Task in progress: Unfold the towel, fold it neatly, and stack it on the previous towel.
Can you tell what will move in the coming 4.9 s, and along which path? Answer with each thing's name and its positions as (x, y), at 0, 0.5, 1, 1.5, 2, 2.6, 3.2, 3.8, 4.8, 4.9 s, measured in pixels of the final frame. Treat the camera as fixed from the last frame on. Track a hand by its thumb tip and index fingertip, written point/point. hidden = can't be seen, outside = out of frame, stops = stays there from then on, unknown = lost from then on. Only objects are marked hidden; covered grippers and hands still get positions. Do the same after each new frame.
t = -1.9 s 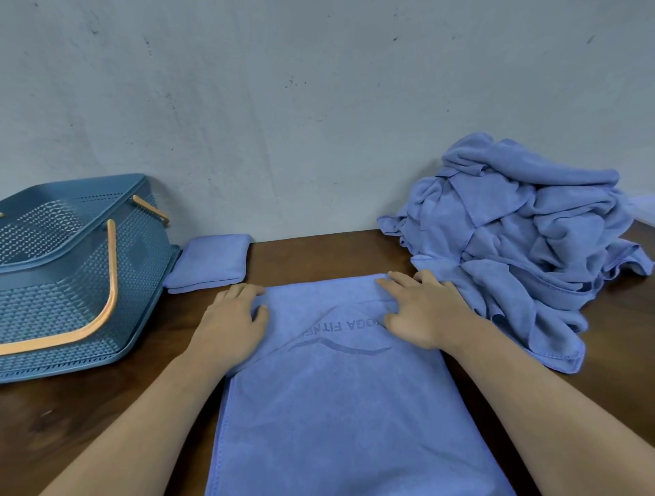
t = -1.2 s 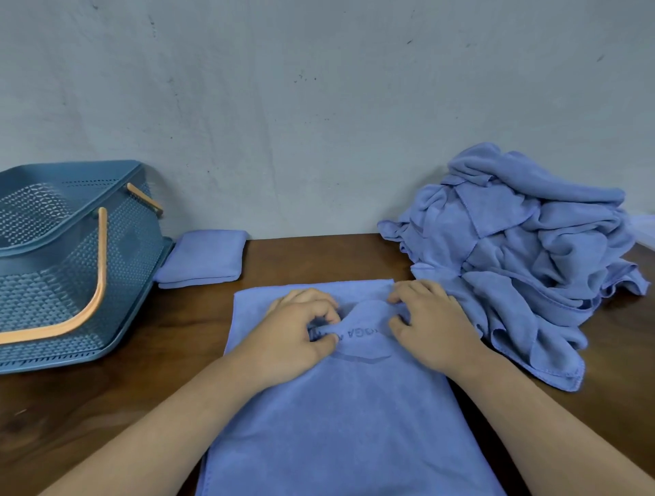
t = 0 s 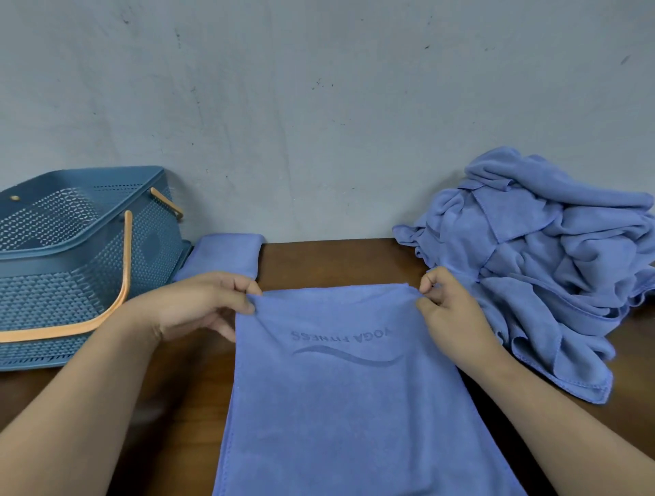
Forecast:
blue towel: (348, 389) (349, 383) (344, 382) (343, 378) (346, 384) (346, 378) (341, 378) (341, 379) (342, 402) (342, 400)
left hand: (255, 312)/(262, 313) (266, 312)/(266, 296) (256, 302)/(260, 295) (254, 288)/(253, 295) (264, 290)/(259, 275) (327, 343)/(321, 297) (313, 329)/(296, 285) (329, 415)/(316, 353) outside outside
right hand: (425, 304)/(425, 297) (411, 306)/(399, 292) (412, 299)/(399, 281) (406, 298)/(398, 278) (416, 293)/(411, 275) (371, 341)/(367, 296) (370, 319)/(377, 280) (367, 415)/(366, 347) outside outside

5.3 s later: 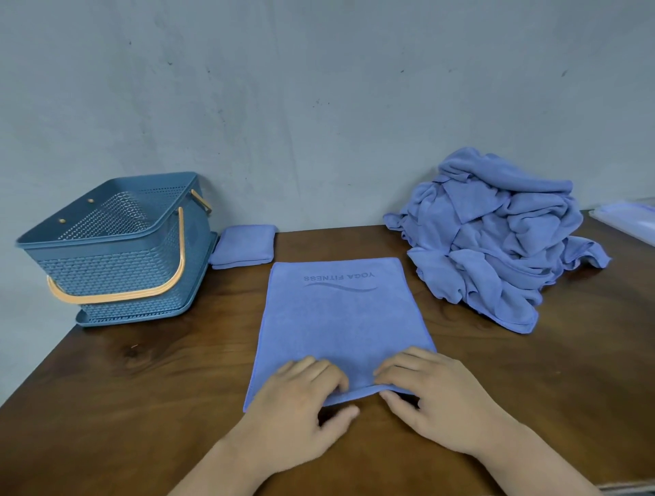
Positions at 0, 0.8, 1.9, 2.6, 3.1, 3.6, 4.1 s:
blue towel: (341, 323) (341, 322) (341, 296) (337, 294) (336, 294) (340, 292) (337, 303)
left hand: (356, 405)/(343, 395) (265, 379)/(276, 374) (279, 288)/(288, 279) (288, 282)/(284, 252) (284, 280)/(282, 248) (334, 296)/(334, 271) (326, 317)/(317, 277)
right hand: (382, 389)/(378, 386) (430, 357)/(414, 351) (403, 278)/(390, 269) (384, 280)/(386, 254) (358, 290)/(361, 264) (345, 300)/(360, 264) (345, 316)/(357, 273)

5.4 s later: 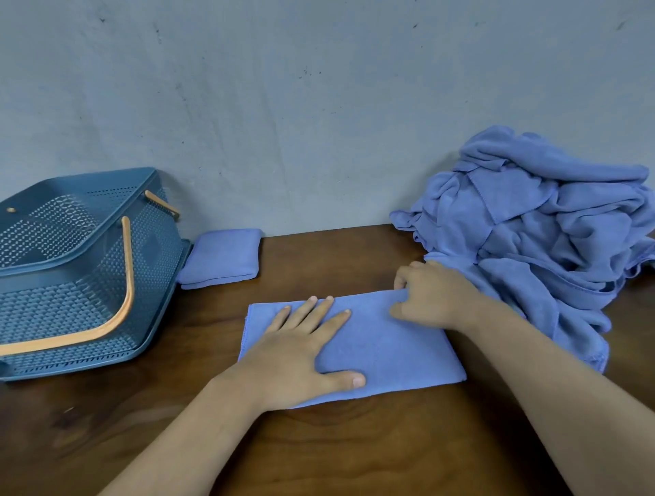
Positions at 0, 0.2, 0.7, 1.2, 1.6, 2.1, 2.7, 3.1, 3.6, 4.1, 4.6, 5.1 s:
blue towel: (353, 346) (350, 347) (347, 347) (356, 346) (355, 353) (322, 359) (264, 368) (260, 368) (264, 365) (257, 368) (258, 368) (264, 366)
left hand: (361, 377)/(351, 307) (360, 381)/(351, 309) (356, 379)/(347, 309) (365, 384)/(352, 309) (302, 382)/(299, 318) (266, 357)/(269, 314) (261, 358)/(250, 302) (261, 357)/(247, 299) (250, 358)/(264, 315) (231, 337)/(249, 324) (272, 367)/(267, 309) (240, 329)/(234, 298)
right hand: (397, 308)/(401, 298) (395, 312)/(408, 303) (407, 314)/(399, 307) (408, 337)/(408, 282) (415, 339)/(414, 284) (392, 303)/(378, 265) (276, 346)/(275, 295) (267, 345)/(268, 295) (322, 325)/(302, 318) (273, 392)/(272, 320) (268, 389)/(267, 319) (287, 358)/(282, 313)

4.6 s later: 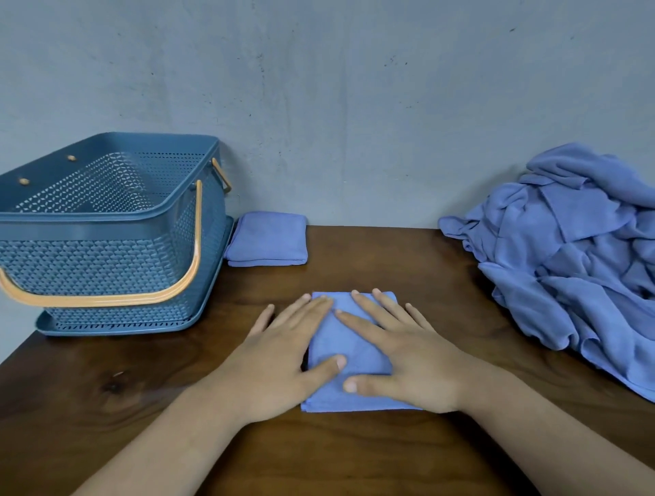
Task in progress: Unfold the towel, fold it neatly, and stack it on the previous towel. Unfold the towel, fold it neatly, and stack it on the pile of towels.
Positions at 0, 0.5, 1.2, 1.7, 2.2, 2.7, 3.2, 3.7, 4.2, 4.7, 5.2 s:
blue towel: (358, 354) (355, 354) (359, 349) (357, 338) (323, 299) (265, 207) (271, 227) stops
blue towel: (599, 172) (599, 172) (599, 172) (599, 172) (599, 172) (599, 172) (599, 172) (599, 172) (599, 172) (599, 172) (593, 184)
left hand: (344, 356)/(334, 295) (310, 312)/(302, 279) (343, 346)/(325, 291) (323, 302)/(329, 289) (261, 268)/(276, 263) (241, 275)/(228, 251) (259, 284)/(250, 260) (269, 288)/(262, 267) (298, 307)/(296, 284) (449, 318)/(456, 303) (589, 183)/(602, 150)
right hand: (346, 378)/(338, 306) (358, 349)/(349, 302) (377, 311)/(390, 316) (384, 297)/(407, 288) (337, 274)/(330, 233) (273, 194)/(279, 168) (281, 219)/(290, 199) (268, 228)/(274, 215) (385, 287)/(377, 269) (514, 287)/(505, 274) (609, 272)/(602, 258)

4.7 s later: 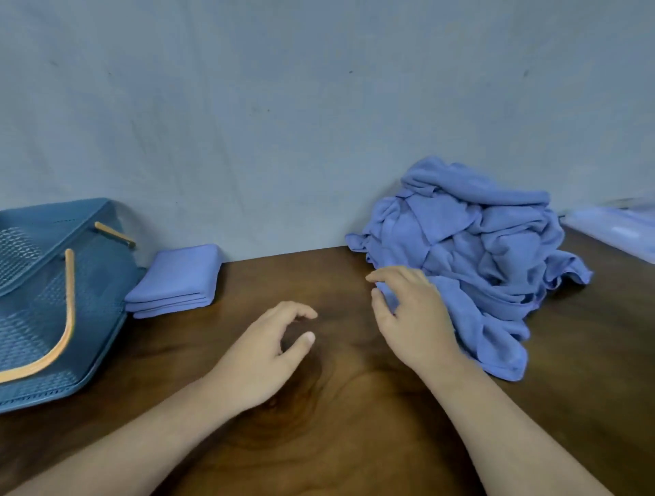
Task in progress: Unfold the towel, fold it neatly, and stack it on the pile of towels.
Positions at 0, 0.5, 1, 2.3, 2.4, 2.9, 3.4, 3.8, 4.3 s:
blue towel: (466, 182) (459, 187) (387, 179) (326, 353) (314, 341) (299, 330) (301, 327) (308, 359) (305, 364)
left hand: (314, 332)/(320, 317) (440, 189)/(448, 159) (369, 131)/(371, 137) (263, 340)/(264, 313) (258, 338)/(254, 313) (319, 361)/(319, 356) (297, 346)/(302, 360) (263, 315)/(273, 329) (210, 305)/(207, 326)
right hand: (378, 292)/(369, 282) (458, 265)/(450, 254) (447, 264)/(444, 251) (362, 299)/(362, 284) (365, 292)/(367, 279) (341, 319)/(322, 301) (326, 355)/(306, 312) (347, 313)/(352, 319) (391, 301)/(386, 298)

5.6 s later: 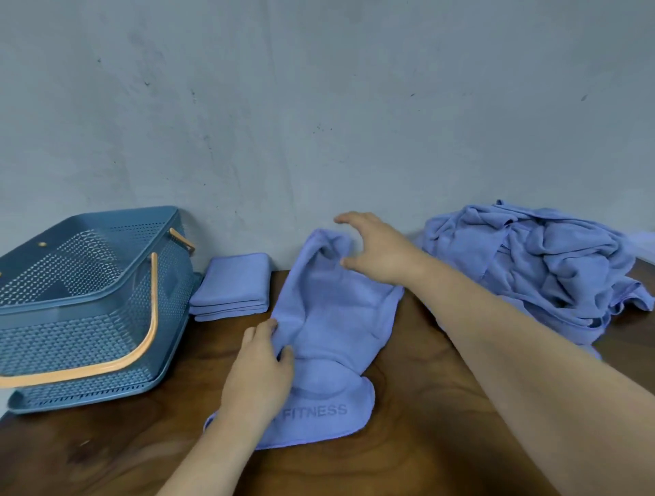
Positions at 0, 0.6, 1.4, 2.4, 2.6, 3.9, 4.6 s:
blue towel: (325, 337) (348, 381) (367, 418) (367, 414) (365, 417) (356, 378) (359, 369)
left hand: (287, 345)/(278, 318) (318, 359)/(291, 387) (328, 366)/(336, 355) (305, 344)/(288, 318) (305, 353)/(305, 323) (340, 311)/(323, 286) (331, 289)/(308, 270)
right hand: (345, 262)/(338, 223) (380, 357)/(362, 332) (409, 331)/(393, 314) (408, 311)/(396, 300) (392, 308)/(380, 311) (365, 303)/(375, 279) (370, 284)/(375, 264)

